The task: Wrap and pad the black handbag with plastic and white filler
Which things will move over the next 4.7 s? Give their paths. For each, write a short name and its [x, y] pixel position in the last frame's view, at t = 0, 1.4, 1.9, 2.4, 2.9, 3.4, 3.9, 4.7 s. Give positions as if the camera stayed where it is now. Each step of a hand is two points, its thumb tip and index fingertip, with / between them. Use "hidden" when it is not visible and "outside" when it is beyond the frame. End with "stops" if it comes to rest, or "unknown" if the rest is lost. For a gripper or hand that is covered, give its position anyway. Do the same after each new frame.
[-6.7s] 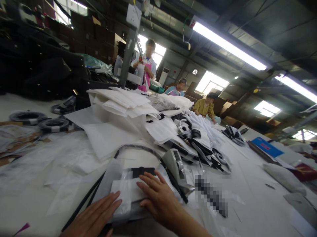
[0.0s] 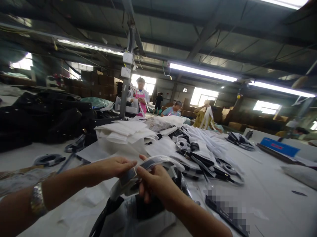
black handbag wrapped in plastic and white padding: [141, 209] [117, 212] [115, 220] [123, 218] [132, 217] [144, 209] [140, 209] [131, 221]
coiled black strap in plastic: [131, 181] [102, 180] [97, 183] [105, 179] [126, 177] [140, 175] [140, 177] [126, 190]
small white and brown paper strip: hidden hidden hidden hidden [147, 194] [147, 207] [139, 185] hidden
left hand: [141, 159]/[140, 179] [134, 164]/[131, 171] [131, 166]/[130, 171] [134, 162]/[131, 168] [137, 163]/[135, 174] [138, 166]/[136, 173] [138, 168]/[139, 174] [140, 173]/[138, 180]
right hand: [138, 167]/[142, 159] [85, 213]/[85, 210] [84, 220]/[83, 215] [84, 213]/[79, 215] [153, 204]/[149, 198] [144, 204]/[140, 192] [143, 189]/[135, 195] [137, 183]/[134, 174]

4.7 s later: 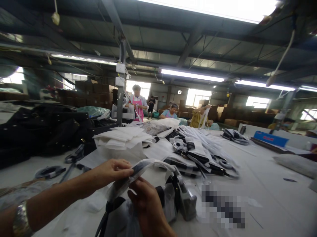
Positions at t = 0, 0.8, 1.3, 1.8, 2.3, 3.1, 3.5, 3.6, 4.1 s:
black handbag wrapped in plastic and white padding: [131, 211] [126, 209] [133, 213] [135, 210] [135, 208] [138, 211] [140, 213] [139, 214] [149, 213]
coiled black strap in plastic: [125, 183] [120, 189] [121, 190] [123, 189] [127, 187] [127, 192] [126, 194] [126, 195] [132, 191]
small white and brown paper strip: hidden [125, 170] [128, 175] [135, 194] [131, 184] [135, 179] stops
left hand: [137, 171]/[136, 178] [128, 178]/[132, 172] [129, 179]/[132, 167] [129, 179]/[130, 168] [133, 184]/[133, 178] [137, 184]/[136, 178] [137, 180]/[136, 180] [137, 180]/[135, 181] [131, 187]/[134, 177]
right hand: [135, 179]/[132, 173] [132, 177]/[131, 179] [132, 179]/[133, 179] [140, 191]/[138, 183] [133, 187]/[132, 183] [137, 182]/[135, 185] stops

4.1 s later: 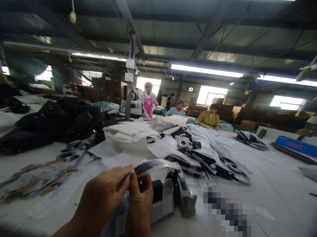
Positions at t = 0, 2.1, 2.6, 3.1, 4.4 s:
black handbag wrapped in plastic and white padding: [144, 201] hidden hidden [144, 192] [129, 197]
coiled black strap in plastic: [130, 179] hidden hidden [139, 165] [139, 166]
piece of clear tape: hidden [187, 188] [192, 205] [176, 201] [136, 177]
right hand: [134, 172]/[133, 176] [187, 184]/[188, 189] [195, 198]/[193, 203] [179, 201]/[177, 204] [135, 181]/[134, 179]

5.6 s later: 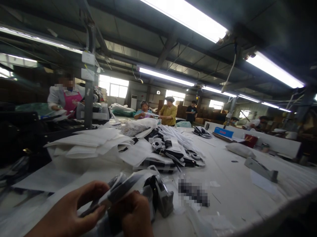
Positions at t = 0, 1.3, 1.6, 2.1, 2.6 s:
black handbag wrapped in plastic and white padding: [121, 214] [117, 218] [119, 216] [115, 214] [113, 209]
coiled black strap in plastic: [111, 189] [110, 189] [106, 188] [99, 180] [97, 184]
small white and brown paper strip: [104, 201] [102, 195] [102, 188] [95, 170] [91, 174]
left hand: [108, 205]/[109, 194] [105, 195]/[103, 184] [105, 199]/[106, 177] [102, 168]/[104, 169] [99, 169]/[98, 170]
right hand: [116, 208]/[109, 199] [106, 197]/[112, 185] [108, 188]/[111, 179] [153, 174]/[154, 164] [143, 175]/[142, 166]

